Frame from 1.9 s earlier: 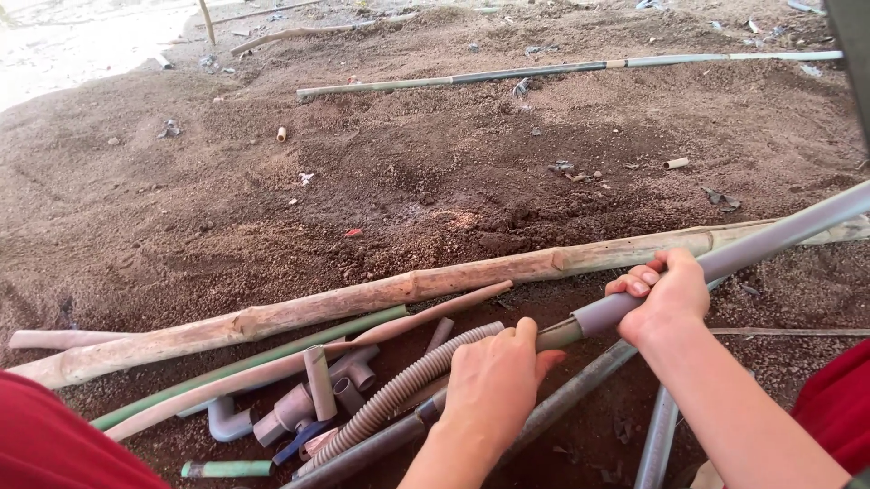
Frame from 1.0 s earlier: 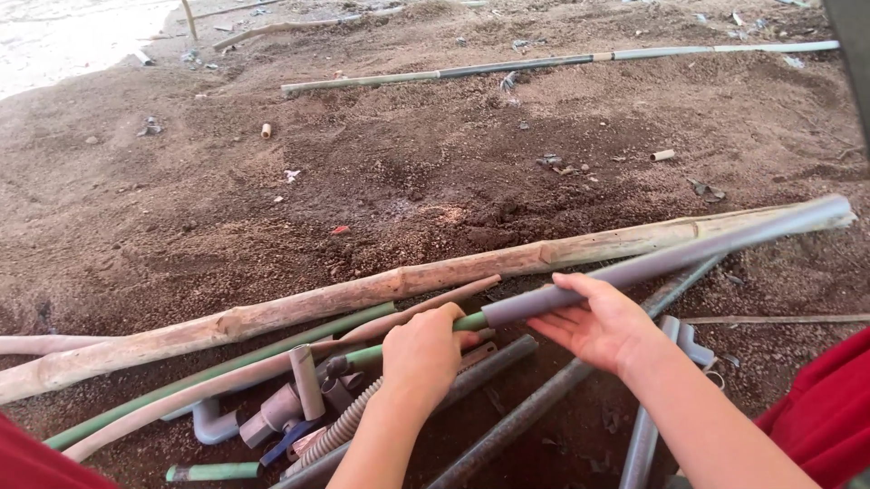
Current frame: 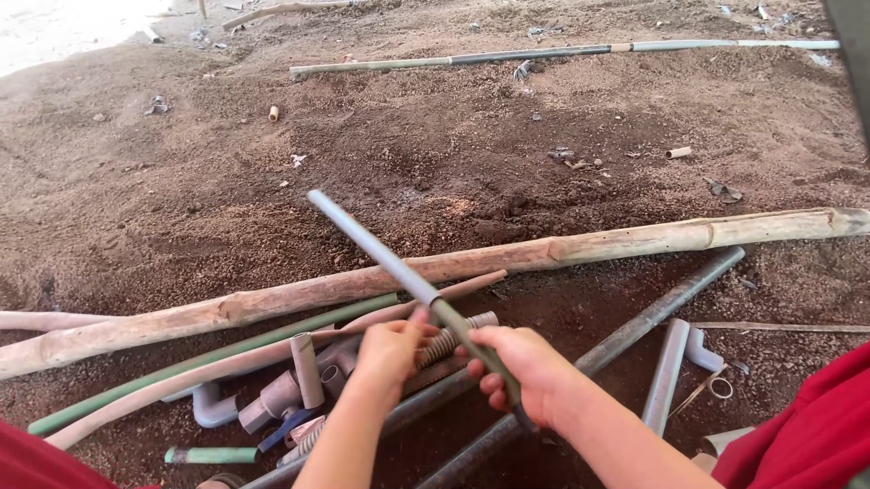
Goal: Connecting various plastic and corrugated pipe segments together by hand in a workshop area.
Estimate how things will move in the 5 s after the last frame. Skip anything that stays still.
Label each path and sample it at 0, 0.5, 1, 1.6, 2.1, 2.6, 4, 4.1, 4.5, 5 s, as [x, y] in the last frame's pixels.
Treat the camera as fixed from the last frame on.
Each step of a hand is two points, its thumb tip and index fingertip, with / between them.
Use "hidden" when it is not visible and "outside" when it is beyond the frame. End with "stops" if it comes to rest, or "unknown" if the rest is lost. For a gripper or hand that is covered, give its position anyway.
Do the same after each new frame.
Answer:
light grey pipe with green hose end: [405, 276] [572, 247] [573, 250] [567, 249] [571, 238] [545, 224] [651, 223] [648, 239] [628, 288] [624, 293]
dark grey plastic pipe: [387, 420] [387, 420] [271, 371] [364, 307] [350, 280] [233, 340] [199, 359] [214, 354] [230, 339] [225, 338]
left hand: [425, 309]/[438, 334] [442, 381]/[456, 407] [393, 332]/[377, 340] [410, 304]/[378, 311] [370, 262]/[383, 269] [267, 278]/[293, 281] [255, 323]/[265, 343] [263, 327]/[268, 349] [272, 305]/[269, 330] [263, 311]/[260, 329]
right hand: [470, 332]/[457, 354] [542, 313]/[556, 312] [548, 319]/[555, 311] [534, 315]/[533, 321] [542, 299]/[545, 304] [515, 235]/[486, 259] [473, 246]/[474, 242] [469, 255]/[469, 253] [485, 276]/[472, 280] [475, 290]/[469, 294]

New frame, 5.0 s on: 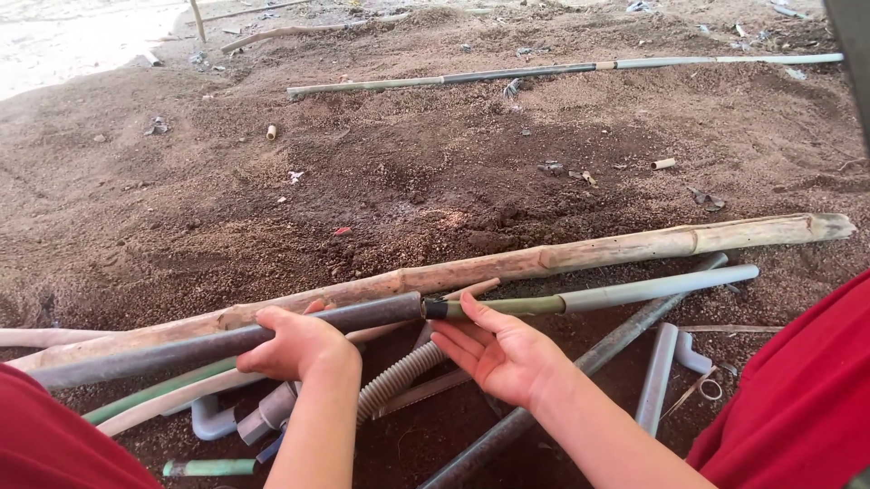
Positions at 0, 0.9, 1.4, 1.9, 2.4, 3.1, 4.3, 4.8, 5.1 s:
light grey pipe with green hose end: [605, 295] [601, 294] [608, 297] [615, 292] [619, 293] [585, 322] [594, 291] stops
dark grey plastic pipe: [224, 344] [197, 321] [199, 321] [206, 323] [223, 299] [341, 162] [254, 273] [227, 312] [210, 312]
left hand: [259, 322]/[256, 340] [262, 298]/[264, 316] [274, 294]/[273, 323] [289, 290]/[271, 315] [317, 266]/[284, 300] [375, 204]/[325, 169] [321, 247]/[309, 269] [293, 270]/[308, 282] [307, 276]/[292, 296]
right hand: [465, 296]/[459, 301] [461, 294]/[458, 300] [463, 295]/[457, 301] [471, 282]/[452, 294] [480, 281]/[457, 294] [437, 349]/[427, 347] [464, 265]/[447, 280] [454, 261]/[438, 275] [448, 265]/[438, 285]

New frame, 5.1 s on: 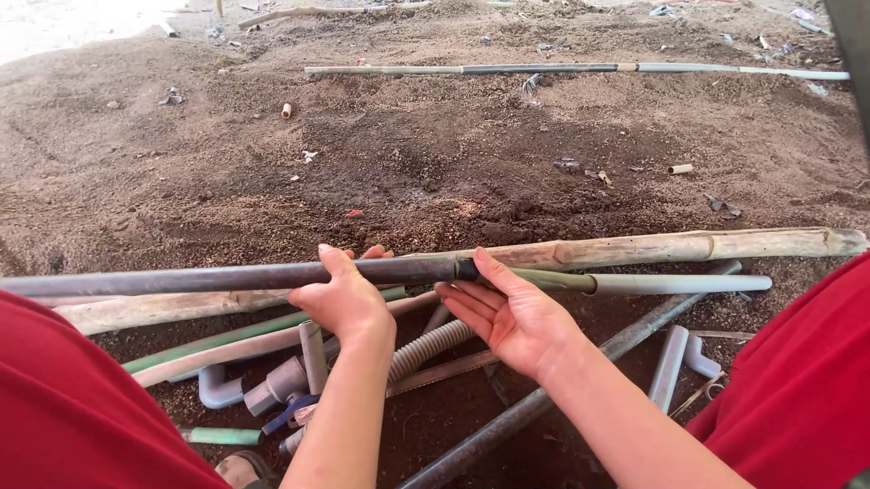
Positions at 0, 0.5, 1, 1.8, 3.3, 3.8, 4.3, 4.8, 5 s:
light grey pipe with green hose end: [625, 284] [635, 286] [633, 292] [650, 318] [671, 297] [665, 277] [663, 264] [657, 270] [648, 208]
dark grey plastic pipe: [231, 278] [231, 290] [226, 284] [236, 270] [211, 302] [237, 346] [246, 360] [237, 344] [235, 359]
left hand: [330, 250]/[312, 270] [335, 275]/[306, 293] [340, 268]/[299, 297] [323, 254]/[308, 264] [304, 288]/[283, 298] [318, 314]/[294, 327] [324, 299]/[303, 310] [324, 297]/[334, 306] [320, 315]/[331, 335]
right hand: [476, 248]/[461, 269] [477, 253]/[467, 276] [476, 267]/[466, 287] [486, 264]/[464, 284] [598, 288]/[602, 303] [607, 268]/[615, 288] [601, 275]/[609, 292] [601, 259]/[602, 276] [619, 196]/[588, 214]

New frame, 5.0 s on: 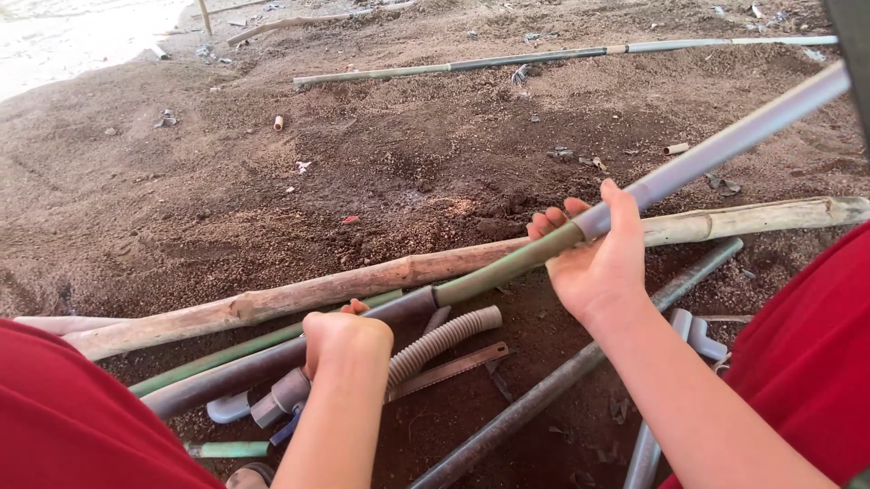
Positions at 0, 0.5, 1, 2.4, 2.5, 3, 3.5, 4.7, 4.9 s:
light grey pipe with green hose end: [639, 194] [594, 220] [549, 233] [550, 256] [549, 255] [542, 252] [567, 268] [512, 317] [404, 355]
dark grey plastic pipe: [238, 376] [253, 406] [218, 402] [204, 394] [203, 386] [197, 399] [197, 329] [177, 406] hidden
left hand: [320, 326]/[332, 344] [389, 300]/[396, 296] [319, 324]/[341, 319] [333, 306]/[351, 322] [331, 306]/[348, 321] [325, 312]/[342, 323] [358, 267]/[359, 286] [460, 290]/[395, 280] [529, 283]/[513, 274]
right hand: [608, 185]/[579, 205] [549, 223]/[541, 226] [482, 241]/[480, 245] [502, 246]/[490, 253] [499, 244]/[487, 250] [501, 244]/[488, 250] [524, 247]/[517, 250] [444, 315]/[440, 327] [406, 357]/[406, 362]

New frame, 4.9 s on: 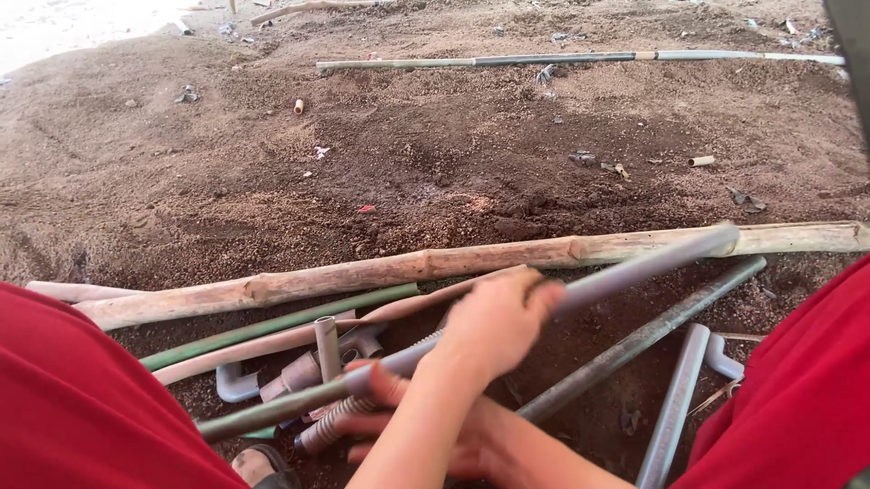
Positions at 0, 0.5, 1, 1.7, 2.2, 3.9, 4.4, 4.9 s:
light grey pipe with green hose end: [428, 352] [301, 338] [320, 422] [291, 451] [293, 409] [301, 423] stops
beige corrugated hose: [356, 406] [356, 406] [356, 406] [356, 406] [356, 406] [650, 257] [642, 268] [648, 263]
left hand: [564, 289]/[544, 278] [418, 293]/[402, 276] [471, 384]/[458, 352] [454, 382]/[413, 408] [459, 308]/[437, 285] [465, 318]/[458, 293] [478, 318]/[458, 304] [491, 311]/[461, 319]
right hand: [426, 353]/[424, 358] [444, 340]/[430, 386] [560, 321]/[561, 318] [540, 287]/[576, 276] [510, 285]/[498, 276] [820, 289]/[808, 262] [795, 296]/[781, 281] [828, 280]/[819, 247]

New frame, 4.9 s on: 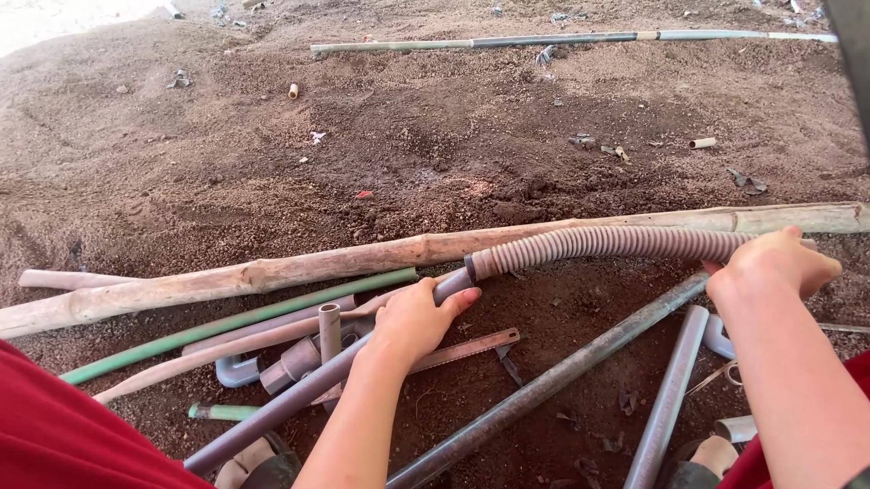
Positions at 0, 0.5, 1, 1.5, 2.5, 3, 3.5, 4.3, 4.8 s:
light grey pipe with green hose end: [285, 405] [284, 407] [294, 406] [301, 411] [296, 404] [285, 416] [308, 386] [377, 342] [377, 342]
beige corrugated hose: [632, 240] [634, 243] [636, 246] [612, 229] [569, 199] stops
rusty hacksaw blade: [443, 356] [443, 356] [443, 356] [443, 356] [443, 356] [315, 384] [466, 292] [691, 155] [738, 184]
left hand: [475, 289]/[447, 298] [474, 285]/[453, 293] [477, 282]/[459, 281] [472, 329]/[445, 323] [474, 299]/[444, 328] [396, 307]/[399, 314] [409, 306]/[415, 310] [533, 320]/[522, 323] [542, 433]/[515, 376]
right hand: [808, 254]/[802, 223] [825, 266]/[808, 226] [827, 265]/[800, 230] [748, 281]/[736, 292] [520, 277]/[529, 268] [484, 348]/[485, 324] [489, 353]/[496, 336] [737, 225]/[742, 224] [670, 228]/[669, 228]

